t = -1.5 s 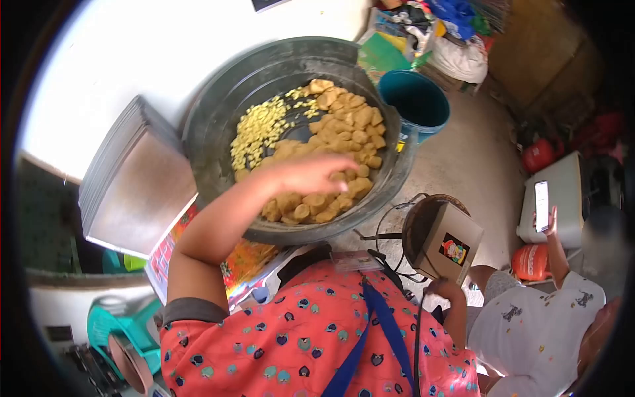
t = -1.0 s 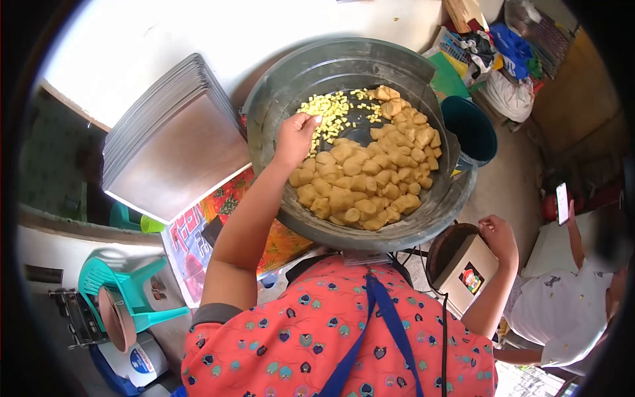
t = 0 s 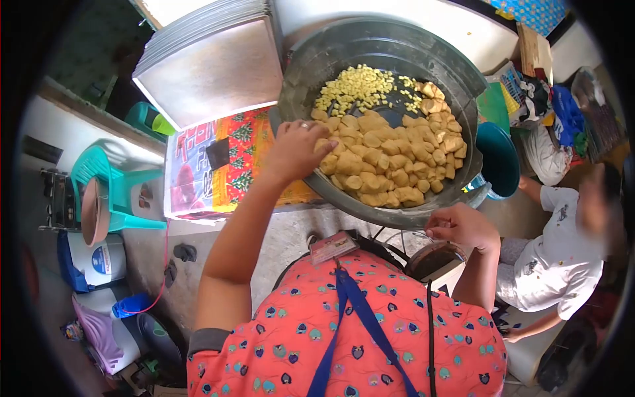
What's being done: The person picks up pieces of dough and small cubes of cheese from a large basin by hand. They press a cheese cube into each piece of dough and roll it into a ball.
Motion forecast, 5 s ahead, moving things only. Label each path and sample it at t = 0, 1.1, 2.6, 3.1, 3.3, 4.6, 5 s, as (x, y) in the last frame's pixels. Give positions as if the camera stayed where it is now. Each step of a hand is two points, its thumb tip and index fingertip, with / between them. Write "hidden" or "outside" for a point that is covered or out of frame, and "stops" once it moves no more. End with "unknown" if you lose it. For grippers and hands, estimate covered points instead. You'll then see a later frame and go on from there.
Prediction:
left hand: (332, 142)/(324, 130) (324, 88)/(343, 75) (388, 72)/(384, 48) (349, 56)/(369, 57) (352, 55)/(372, 62) (354, 78)/(345, 74) (339, 121)/(339, 115)
right hand: (432, 235)/(432, 229) (319, 114)/(321, 84) (392, 64)/(364, 69) (345, 60)/(344, 49) (356, 62)/(356, 62) (368, 88)/(371, 85) (392, 90)/(393, 89)

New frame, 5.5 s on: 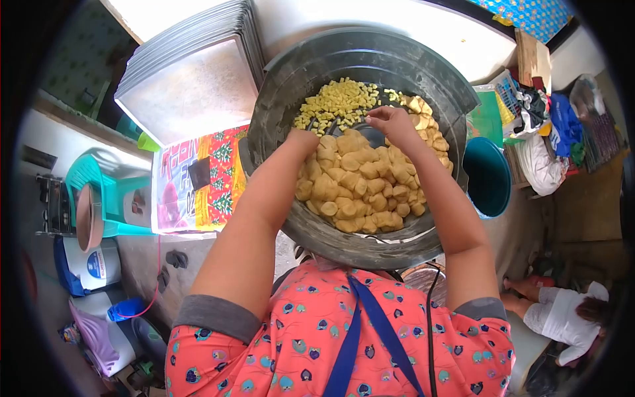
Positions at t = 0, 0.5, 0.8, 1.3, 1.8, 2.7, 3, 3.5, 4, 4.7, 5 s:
tan dough piece: hidden (352, 119) (349, 111) (347, 116) (346, 128) (348, 123) (347, 126) (348, 113) (348, 116) (375, 116) (369, 118)
left hand: (303, 158)/(304, 151) (351, 113)/(350, 112) (354, 109)/(354, 108) (352, 123)/(356, 120) (350, 134)/(354, 126) (345, 122)/(351, 120) (343, 116)/(349, 113) (339, 108)/(345, 101) (353, 124)/(347, 107) (350, 115)/(347, 105) (375, 134)/(367, 104)
right hand: (368, 121)/(369, 118) (366, 105)/(362, 105) (368, 107)/(363, 104) (352, 128)/(356, 122) (351, 135)/(353, 124) (348, 131)/(357, 125) (345, 136)/(351, 123) (351, 121)/(353, 116) (360, 113)/(350, 109) (386, 106)/(373, 106) (380, 108)/(363, 116)

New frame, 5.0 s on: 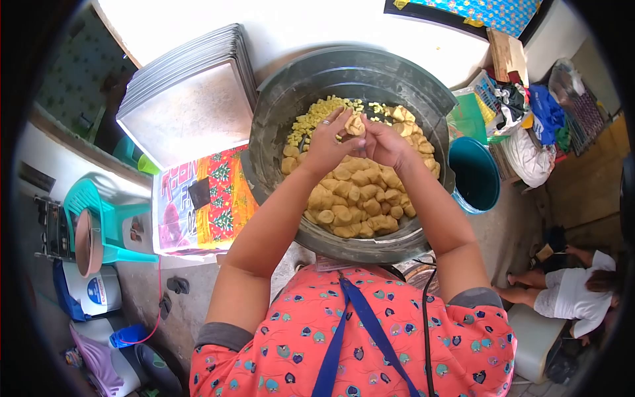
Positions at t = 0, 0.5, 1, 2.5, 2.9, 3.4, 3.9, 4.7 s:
tan dough piece: (355, 125) (348, 126) (349, 129) (349, 122) (400, 122) (463, 174) hidden hidden
left hand: (361, 138)/(352, 112) (347, 127)/(348, 114) (344, 129)/(340, 112) (341, 125)/(342, 121) (344, 128)/(339, 119) (329, 124)/(327, 125) (312, 120)/(308, 115) (317, 128)/(308, 124)
right hand: (364, 115)/(350, 124) (358, 114)/(343, 123) (358, 115)/(343, 131) (349, 130)/(346, 118) (401, 119)/(398, 115) (464, 124)/(468, 123) (338, 129)/(338, 125) (326, 123)/(327, 122)

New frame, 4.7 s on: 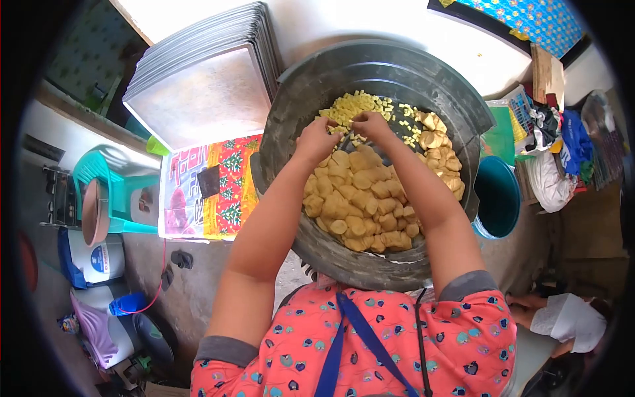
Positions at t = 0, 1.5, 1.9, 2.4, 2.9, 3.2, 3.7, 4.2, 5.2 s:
tan dough piece: hidden hidden hidden hidden hidden (372, 177) (376, 137) (376, 135) (392, 144)
left hand: (341, 133)/(331, 126) (353, 133)/(352, 135) (365, 167)/(359, 155) (371, 170)/(364, 159) (368, 188)/(379, 174) (372, 183)/(380, 168) (377, 133)/(376, 132) (377, 135)/(377, 129) (389, 149)/(397, 141)
right hand: (352, 125)/(352, 123) (366, 122)/(364, 125) (400, 128)/(397, 131) (395, 131)/(393, 134) (402, 135)/(399, 137) (402, 133)/(399, 136) (404, 127)/(399, 126) (387, 138)/(382, 137) (389, 148)/(396, 138)

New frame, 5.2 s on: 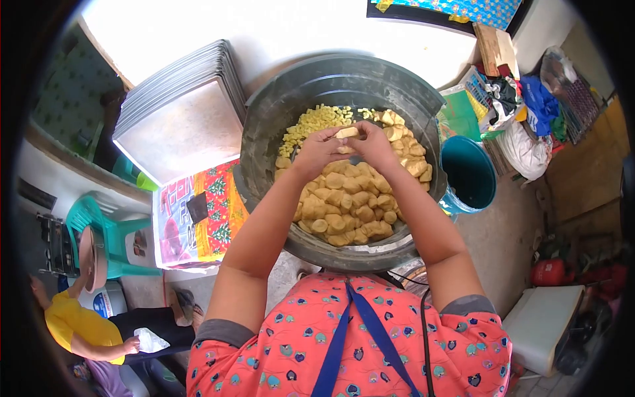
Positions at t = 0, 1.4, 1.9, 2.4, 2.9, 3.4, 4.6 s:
tan dough piece: (346, 136) (362, 148) (356, 146) (358, 153) (361, 143) (368, 152) (417, 168)
left hand: (343, 139)/(350, 133) (359, 138)/(361, 135) (361, 142)/(361, 138) (358, 141)/(360, 143) (361, 147)/(360, 132) (371, 173)/(370, 131) (327, 127)/(328, 131)
right hand: (345, 141)/(351, 132) (368, 147)/(368, 139) (367, 148)/(367, 147) (367, 153)/(366, 150) (373, 138)/(367, 139) (378, 136)/(365, 140) (334, 182)/(335, 174)

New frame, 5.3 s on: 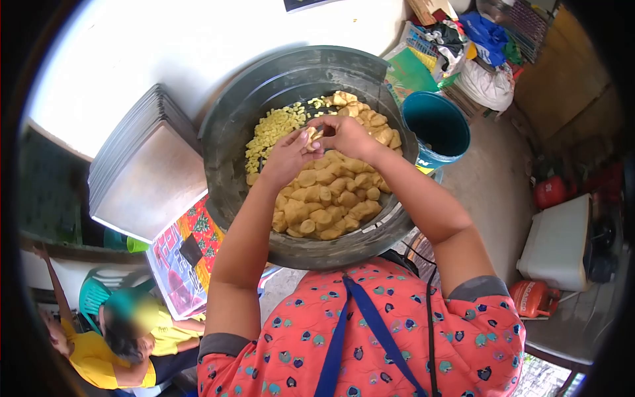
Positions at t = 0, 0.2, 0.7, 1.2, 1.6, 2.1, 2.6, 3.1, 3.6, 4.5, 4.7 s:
tan dough piece: (312, 137) (322, 154) (329, 154) (408, 121) (437, 123) hidden hidden hidden hidden hidden hidden
left hand: (308, 136)/(315, 131) (317, 144)/(324, 143) (316, 139)/(326, 141) (318, 143)/(322, 148) (317, 148)/(321, 153) (313, 162)/(309, 157) (301, 160)/(299, 146) (303, 156)/(295, 143) (309, 169)/(294, 172) (306, 167)/(291, 163) (305, 168)/(295, 165)
right hand: (315, 145)/(313, 130) (323, 152)/(324, 145) (327, 150)/(328, 142) (414, 111)/(409, 114) (450, 114)/(447, 114) (382, 92)/(380, 98) (362, 128)/(367, 128) (350, 138)/(354, 137) (342, 142)/(345, 139) (316, 151)/(318, 147) (316, 160)/(318, 156)

